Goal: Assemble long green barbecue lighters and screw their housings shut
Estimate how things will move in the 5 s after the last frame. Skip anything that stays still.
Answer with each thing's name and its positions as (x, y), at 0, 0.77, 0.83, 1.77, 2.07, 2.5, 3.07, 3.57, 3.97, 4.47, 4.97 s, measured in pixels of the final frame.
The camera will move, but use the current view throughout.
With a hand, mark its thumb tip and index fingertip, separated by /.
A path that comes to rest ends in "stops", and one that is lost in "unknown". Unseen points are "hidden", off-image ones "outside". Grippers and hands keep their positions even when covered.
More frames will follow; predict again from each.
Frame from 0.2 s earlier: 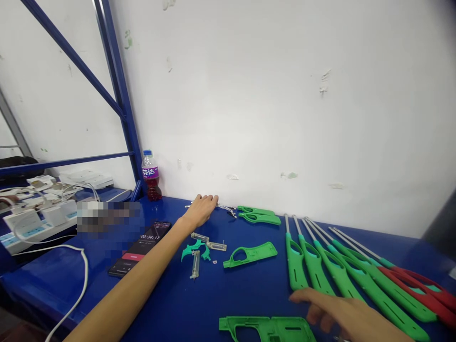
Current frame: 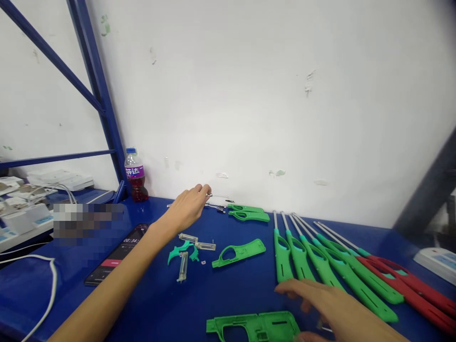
green lighter housing half with inner slots: (254, 328) (254, 328) (254, 328) (258, 336) (255, 336) stops
metal lighter tube with teal collar and wires: (196, 201) (195, 286) (195, 301) (206, 317) (211, 315) (215, 314) (216, 314) (215, 315) (217, 314) (172, 313) (172, 314)

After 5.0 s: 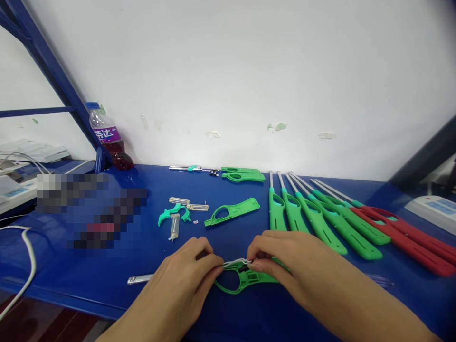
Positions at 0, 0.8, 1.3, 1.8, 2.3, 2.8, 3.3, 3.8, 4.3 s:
metal lighter tube with teal collar and wires: (145, 278) (190, 273) (190, 273) (190, 273) (222, 264) (144, 279) (144, 280) (148, 281) (150, 281)
teal plastic trigger: (187, 216) (187, 216) (185, 215) (192, 223) (226, 274) (233, 277) (238, 274) stops
left hand: (215, 263)/(225, 273) (187, 228)/(194, 225) (182, 209)/(188, 211) (182, 218)/(184, 222) (210, 269)/(220, 281) (209, 272)/(222, 283) (218, 270)/(233, 276) (217, 266)/(223, 281) (218, 268)/(224, 285)
right hand: (254, 260)/(254, 271) (261, 277)/(258, 280) (260, 277)/(259, 279) (259, 273)/(259, 278) (260, 269)/(253, 277) (265, 276)/(256, 282) (265, 273)/(257, 281) (265, 272)/(259, 281) (276, 268)/(266, 276)

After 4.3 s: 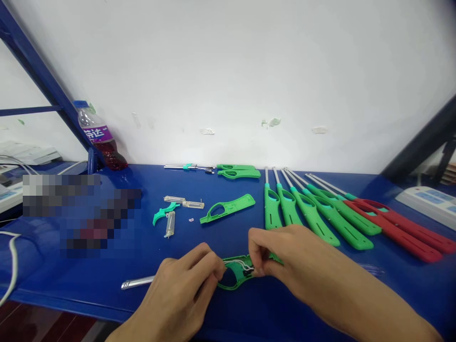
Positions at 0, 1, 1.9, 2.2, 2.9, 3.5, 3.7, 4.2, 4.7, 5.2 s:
metal lighter tube with teal collar and wires: (142, 281) (200, 263) (126, 304) (132, 302) (134, 302) (134, 301) (135, 299) (137, 298) (139, 294) (143, 295)
teal plastic trigger: (235, 271) (230, 254) (228, 262) (232, 263) (235, 269) stops
left hand: (213, 265)/(219, 281) (214, 255)/(221, 260) (217, 260)/(225, 259) (218, 258)/(229, 260) (216, 265)/(232, 263) (214, 262)/(231, 263) (213, 262)/(230, 266) (228, 275)/(233, 268) stops
right hand: (270, 263)/(260, 271) (274, 248)/(272, 274) (269, 253)/(279, 281) (272, 257)/(261, 271) (264, 266)/(258, 272) (262, 266)/(257, 272) (261, 267)/(255, 270) (266, 262)/(261, 275) (260, 266)/(254, 278) (254, 264)/(249, 274)

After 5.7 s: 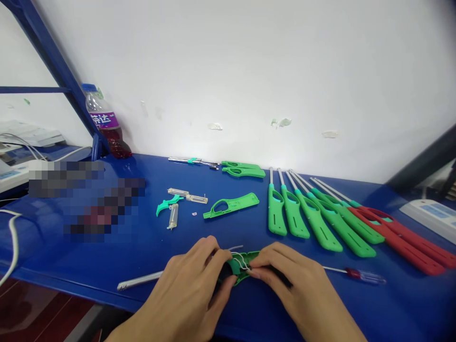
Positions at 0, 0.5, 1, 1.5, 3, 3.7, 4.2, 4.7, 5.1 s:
metal lighter tube with teal collar and wires: (148, 278) (153, 271) (154, 271) (153, 272) (175, 261) (176, 259) (178, 255) (182, 253) (182, 252)
right hand: (253, 265)/(250, 273) (254, 263)/(254, 274) (254, 269)/(249, 282) (257, 273)/(249, 284) (252, 271)/(245, 270) (252, 272)/(245, 270) (253, 274)/(246, 277) (255, 274)/(247, 277) (257, 273)/(244, 274)

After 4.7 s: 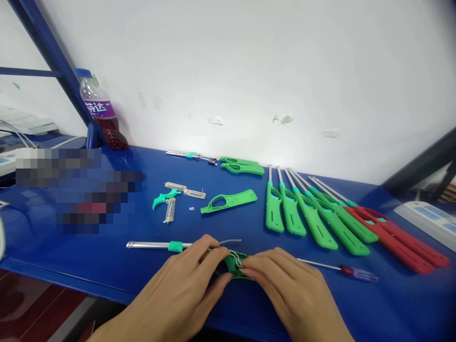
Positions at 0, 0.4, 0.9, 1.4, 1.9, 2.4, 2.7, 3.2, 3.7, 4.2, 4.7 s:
metal lighter tube with teal collar and wires: (178, 246) (177, 245) (177, 246) (167, 248) (165, 249) (158, 248) (167, 245) (166, 246) (169, 247) stops
left hand: (222, 271)/(234, 260) (213, 268)/(237, 255) (205, 258)/(233, 255) (215, 254)/(230, 260) (212, 252)/(225, 258) (212, 252)/(226, 257) (206, 248)/(228, 250) (210, 250)/(232, 251) (207, 253)/(231, 257) (205, 251)/(232, 257) (219, 263)/(231, 264)
right hand: (251, 269)/(242, 271) (253, 267)/(240, 268) (257, 267)/(243, 273) (260, 269)/(245, 271) (260, 269)/(244, 265) (259, 270)/(245, 258) (258, 267)/(245, 264) (260, 273)/(246, 270) (260, 272)/(247, 275) (258, 266)/(245, 274) (256, 267)/(245, 275)

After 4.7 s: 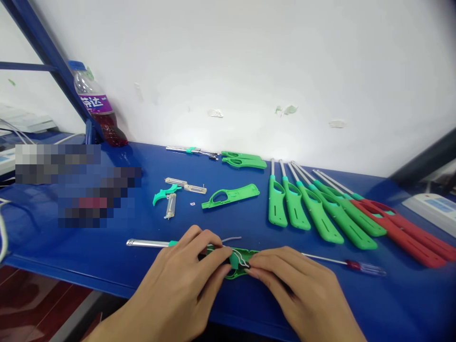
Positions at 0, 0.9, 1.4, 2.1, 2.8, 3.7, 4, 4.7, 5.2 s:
metal lighter tube with teal collar and wires: (171, 244) (176, 245) (177, 244) (178, 245) (159, 245) (149, 245) (206, 247) (177, 242) (184, 246)
left hand: (220, 258)/(232, 259) (224, 261)/(231, 267) (225, 264)/(233, 256) (225, 262)/(234, 265) (216, 259)/(236, 260) (209, 252)/(232, 252) (193, 246)/(210, 244) (184, 246)/(214, 250) (179, 253)/(219, 250)
right hand: (259, 262)/(247, 270) (257, 270)/(250, 285) (259, 269)/(249, 279) (256, 271)/(249, 284) (256, 267)/(254, 249) (257, 267)/(250, 251) (258, 271)/(252, 251) stops

